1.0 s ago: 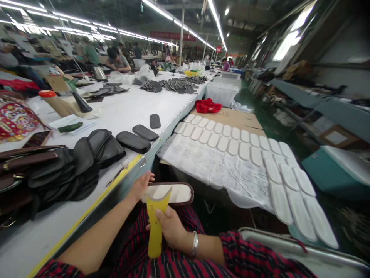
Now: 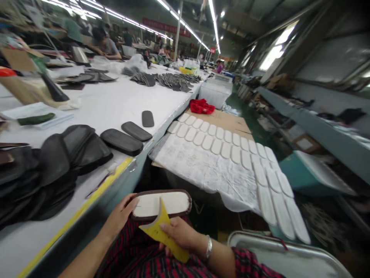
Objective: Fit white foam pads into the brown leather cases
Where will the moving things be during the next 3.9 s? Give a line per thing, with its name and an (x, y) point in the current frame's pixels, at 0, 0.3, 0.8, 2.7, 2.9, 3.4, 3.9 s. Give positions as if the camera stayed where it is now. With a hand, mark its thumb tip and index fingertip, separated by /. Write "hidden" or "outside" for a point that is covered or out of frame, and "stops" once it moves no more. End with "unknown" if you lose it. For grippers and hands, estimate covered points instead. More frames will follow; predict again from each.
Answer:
brown leather case with white padded base: (162, 205) (156, 204) (168, 201) (158, 200) (158, 200) (147, 190) (165, 206)
yellow plastic scraper: (164, 232) (182, 206) (193, 190) hidden hidden (214, 179) (214, 179)
brown oval leather panel: hidden hidden hidden outside (111, 181) (166, 201) (164, 198)
left hand: (140, 197)/(141, 193) (136, 195)/(140, 192) (158, 214)/(156, 187) outside (98, 189)/(105, 181) (134, 203)/(134, 213) (136, 199)/(130, 211)
right hand: (160, 224)/(159, 239) (183, 201)/(181, 210) (189, 189)/(188, 189) unknown

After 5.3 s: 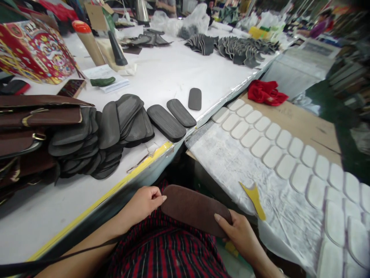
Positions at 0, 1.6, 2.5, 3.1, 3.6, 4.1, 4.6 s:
brown leather case with white padded base: (194, 219) (184, 217) (192, 210) (190, 204) (191, 211) (183, 208) (183, 212)
brown oval leather panel: (195, 209) (189, 207) (196, 207) (192, 200) (193, 207) (184, 203) (183, 208)
left hand: (166, 197)/(158, 206) (163, 196)/(151, 203) (190, 231)/(200, 223) (194, 235)/(202, 209) (178, 222)/(184, 191) (173, 218)/(168, 183) (172, 220)/(170, 187)
right hand: (215, 215)/(212, 217) (227, 220)/(229, 226) (201, 249)/(206, 219) (194, 236)/(200, 208) (197, 231)/(200, 208) (175, 208)/(187, 193) (181, 193)/(188, 195)

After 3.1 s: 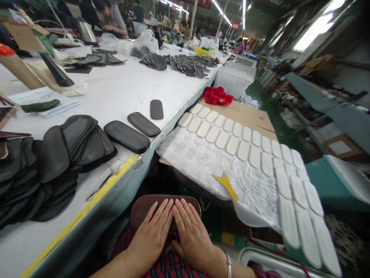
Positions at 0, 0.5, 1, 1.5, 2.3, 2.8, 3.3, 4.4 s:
brown leather case with white padded base: (166, 210) (167, 215) (158, 215) (158, 221) (168, 214) (170, 216) (171, 216) (168, 222)
brown oval leather panel: (166, 205) (167, 212) (158, 211) (158, 216) (167, 210) (170, 213) (171, 214) (168, 217)
left hand: (173, 240)/(176, 210) (154, 233)/(155, 198) (148, 231)/(139, 197) (145, 233)/(141, 200) (139, 210)/(139, 198) (142, 223)/(139, 199) (139, 213)/(142, 200) (142, 203)/(147, 197)
right hand: (173, 241)/(174, 210) (175, 233)/(174, 209) (148, 219)/(161, 199) (153, 202)/(162, 202) (140, 247)/(142, 204) (138, 245)/(138, 205) (146, 237)/(145, 204) (197, 236)/(193, 210)

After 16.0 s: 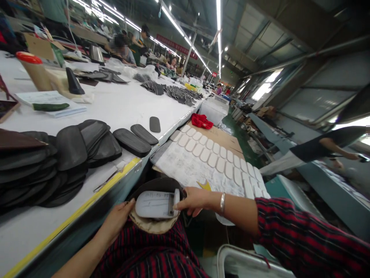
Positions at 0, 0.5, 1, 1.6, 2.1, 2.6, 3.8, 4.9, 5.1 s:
brown leather case with beige lining: (155, 222) (158, 222) (155, 215) (166, 217) (162, 215) (166, 216) (156, 223) (163, 215) (163, 215)
gray oval mold with metal hinge: (156, 205) (156, 205) (150, 202) (150, 201) (152, 202) (159, 207) (156, 205) (164, 204) (163, 205)
left hand: (138, 200)/(139, 207) (142, 207)/(138, 198) (186, 199)/(186, 199) (185, 200)/(184, 199) (186, 200)/(189, 204) (186, 199)/(191, 183) (140, 206)/(139, 210) (144, 198)/(142, 193) (148, 191)/(148, 192)
right hand: (176, 211)/(179, 205) (189, 205)/(187, 194) (188, 204)/(186, 189) (191, 205)/(189, 190) (192, 205)/(189, 189) (190, 205)/(187, 194) (180, 197)/(180, 203) (190, 205)/(187, 201) (186, 202)/(184, 193)

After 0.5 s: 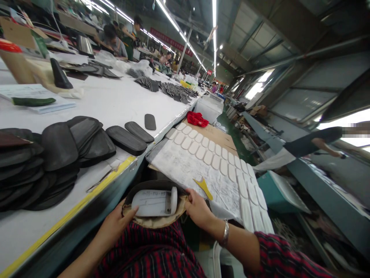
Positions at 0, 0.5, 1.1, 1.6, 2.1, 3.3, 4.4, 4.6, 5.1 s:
brown leather case with beige lining: (156, 220) (153, 213) (164, 214) (160, 212) (164, 214) (154, 221) (161, 213) (160, 213) (163, 216)
gray oval mold with metal hinge: (154, 203) (147, 201) (147, 199) (150, 201) (157, 205) (153, 203) (161, 202) (161, 202) (163, 204)
left hand: (139, 206)/(135, 197) (184, 196)/(184, 196) (182, 197)/(182, 196) (184, 197)/(187, 201) (184, 196)/(189, 180) (137, 205)/(136, 208) (141, 197)/(138, 192) (145, 190)/(145, 191) (150, 194)/(146, 195)
right hand: (187, 202)/(184, 191) (186, 201)/(184, 186) (189, 202)/(186, 187) (190, 202)/(186, 186) (188, 202)/(184, 191) (177, 194)/(178, 200) (187, 202)/(185, 198) (183, 199)/(181, 190) (182, 193)/(184, 199)

